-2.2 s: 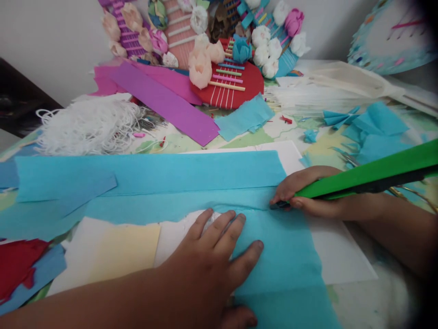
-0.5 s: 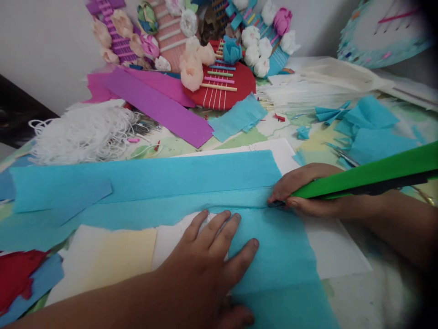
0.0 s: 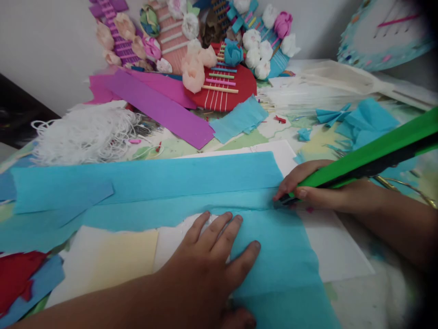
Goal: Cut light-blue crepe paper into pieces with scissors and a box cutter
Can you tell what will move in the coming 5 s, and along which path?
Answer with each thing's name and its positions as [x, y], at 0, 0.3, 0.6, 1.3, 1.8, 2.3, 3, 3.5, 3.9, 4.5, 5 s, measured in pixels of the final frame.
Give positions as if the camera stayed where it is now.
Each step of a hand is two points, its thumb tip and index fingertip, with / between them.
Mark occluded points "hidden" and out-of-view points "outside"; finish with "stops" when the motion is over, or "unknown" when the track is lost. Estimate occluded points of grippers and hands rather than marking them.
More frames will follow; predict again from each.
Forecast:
green box cutter: [363, 163] [361, 160] [364, 167] [372, 150] [372, 158] [377, 148] [371, 151] [371, 150] [375, 147] [378, 151] [377, 160]
left hand: [257, 320]/[258, 248] [256, 322]/[258, 249] [256, 322]/[259, 249] [248, 320]/[259, 249] [247, 318]/[258, 249] [255, 319]/[257, 247] [251, 317]/[258, 248] [251, 317]/[257, 248] [252, 321]/[257, 248] [250, 318]/[256, 248] [251, 315]/[257, 248]
right hand: [293, 195]/[286, 197] [294, 193]/[289, 194] [293, 199]/[284, 200] [297, 188]/[290, 193] [297, 196]/[289, 196] [299, 190]/[292, 192] [299, 191]/[292, 194] [299, 192]/[292, 192] [301, 192]/[292, 192] [301, 198]/[290, 199] [308, 195]/[298, 196]

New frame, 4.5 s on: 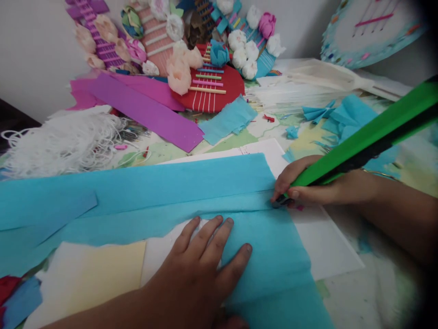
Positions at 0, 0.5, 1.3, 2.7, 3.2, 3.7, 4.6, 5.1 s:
green box cutter: [359, 146] [358, 155] [363, 159] [390, 124] [266, 203] [231, 198] [343, 199] [365, 220]
light-blue crepe paper piece: [272, 270] [272, 270] [272, 270] [272, 270] [272, 270] [272, 270] [270, 272] [258, 181]
left hand: [245, 324]/[249, 250] [246, 320]/[249, 250] [236, 323]/[251, 250] [242, 328]/[252, 252] outside/[280, 302] outside/[281, 307] outside/[252, 309] [257, 171]/[252, 174]
right hand: [289, 196]/[280, 197] [296, 193]/[287, 195] [292, 201]/[285, 203] [299, 179]/[290, 184] [232, 165]/[221, 157] [220, 170]/[209, 158] [304, 164]/[295, 146] unknown

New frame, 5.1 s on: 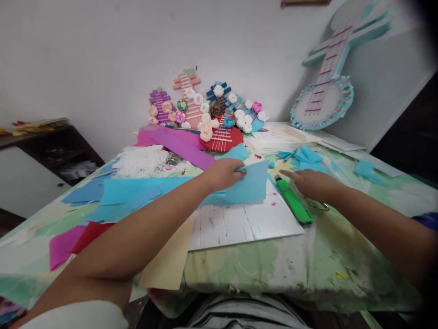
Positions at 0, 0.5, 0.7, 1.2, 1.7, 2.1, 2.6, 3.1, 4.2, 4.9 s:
gold-handled scissors: [314, 201] [314, 201] [314, 201] [314, 201] [314, 201] [314, 201] [308, 190] [309, 191] [277, 179] [271, 181]
light-blue crepe paper piece: [246, 184] [244, 175] [243, 176] [246, 176] [249, 175] [248, 175] [247, 170] [235, 174] [239, 181] [240, 182]
left hand: [243, 173]/[242, 177] [243, 164]/[239, 165] [242, 164]/[237, 165] [240, 163]/[236, 167] [244, 162]/[242, 165] [246, 162]/[243, 166] [243, 158]/[241, 160] [227, 161]/[225, 159] [231, 169]/[230, 165] [231, 169]/[230, 165]

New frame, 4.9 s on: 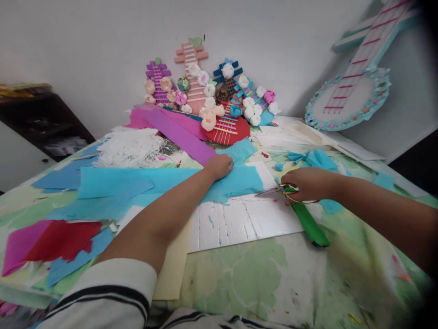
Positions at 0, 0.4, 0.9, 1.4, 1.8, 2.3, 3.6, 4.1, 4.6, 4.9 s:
gold-handled scissors: [279, 189] [279, 189] [280, 191] [279, 192] [278, 192] [273, 193] [267, 195] [263, 194] [260, 196] [258, 197]
left hand: [233, 167]/[232, 161] [255, 182]/[255, 170] [257, 187]/[260, 174] [259, 188]/[260, 173] unknown
right hand: [286, 202]/[291, 192] [286, 198]/[291, 192] [285, 199]/[292, 196] [284, 203]/[291, 196] [283, 203]/[293, 197] [279, 201]/[286, 198] [271, 206]/[280, 199] [268, 206]/[276, 199] [269, 204]/[276, 204] [262, 209]/[272, 200]

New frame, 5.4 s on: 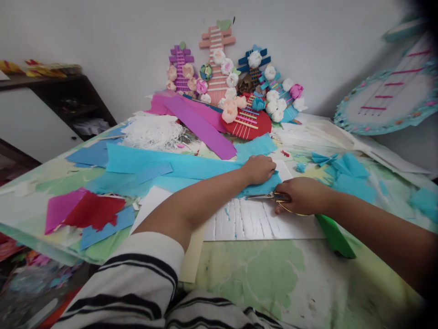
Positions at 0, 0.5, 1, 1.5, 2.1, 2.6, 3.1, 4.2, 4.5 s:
gold-handled scissors: [273, 196] [271, 197] [330, 189] [320, 174] [294, 156] [314, 129] [249, 141] [269, 141] [328, 166]
light-blue crepe paper piece: [261, 185] [261, 185] [259, 182] [256, 171] [258, 164] [247, 156] [207, 185] [257, 215] [259, 195]
left hand: [273, 174]/[272, 167] [273, 174]/[272, 168] [274, 169]/[273, 163] [259, 159]/[260, 152] [262, 149]/[263, 140] [267, 110]/[254, 123] [207, 132]/[203, 144] [264, 182]/[257, 183] [255, 160]/[261, 154]
right hand: [275, 209]/[286, 203] [277, 207]/[283, 208] [316, 191]/[328, 196] [313, 177]/[320, 192] [279, 164]/[288, 164] [285, 142]/[288, 142] [222, 156]/[217, 154] [247, 160]/[260, 155] [322, 163]/[304, 183]

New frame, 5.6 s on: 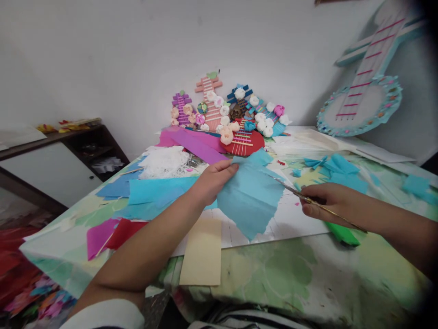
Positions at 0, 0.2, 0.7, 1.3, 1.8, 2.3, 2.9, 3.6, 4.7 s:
gold-handled scissors: [306, 199] [305, 202] [308, 200] [311, 203] [311, 203] [322, 208] [328, 213] [338, 216] [316, 215]
light-blue crepe paper piece: [251, 197] [250, 197] [254, 199] [256, 198] [259, 201] [262, 208] [265, 211] [264, 218] [262, 219]
left hand: [240, 165]/[244, 165] [240, 165]/[242, 167] [243, 165]/[246, 167] [247, 165]/[249, 167] [251, 164]/[253, 164] [253, 164]/[254, 168] [255, 166]/[251, 172] [254, 167]/[253, 170] [254, 174]/[256, 176]
right hand: [297, 210]/[310, 213] [297, 214]/[309, 215] [300, 214]/[314, 212] [303, 217]/[315, 214] [305, 219]/[319, 216] [316, 222]/[325, 220] [321, 226]/[337, 227] [342, 239]/[347, 234] [315, 235]/[332, 235]

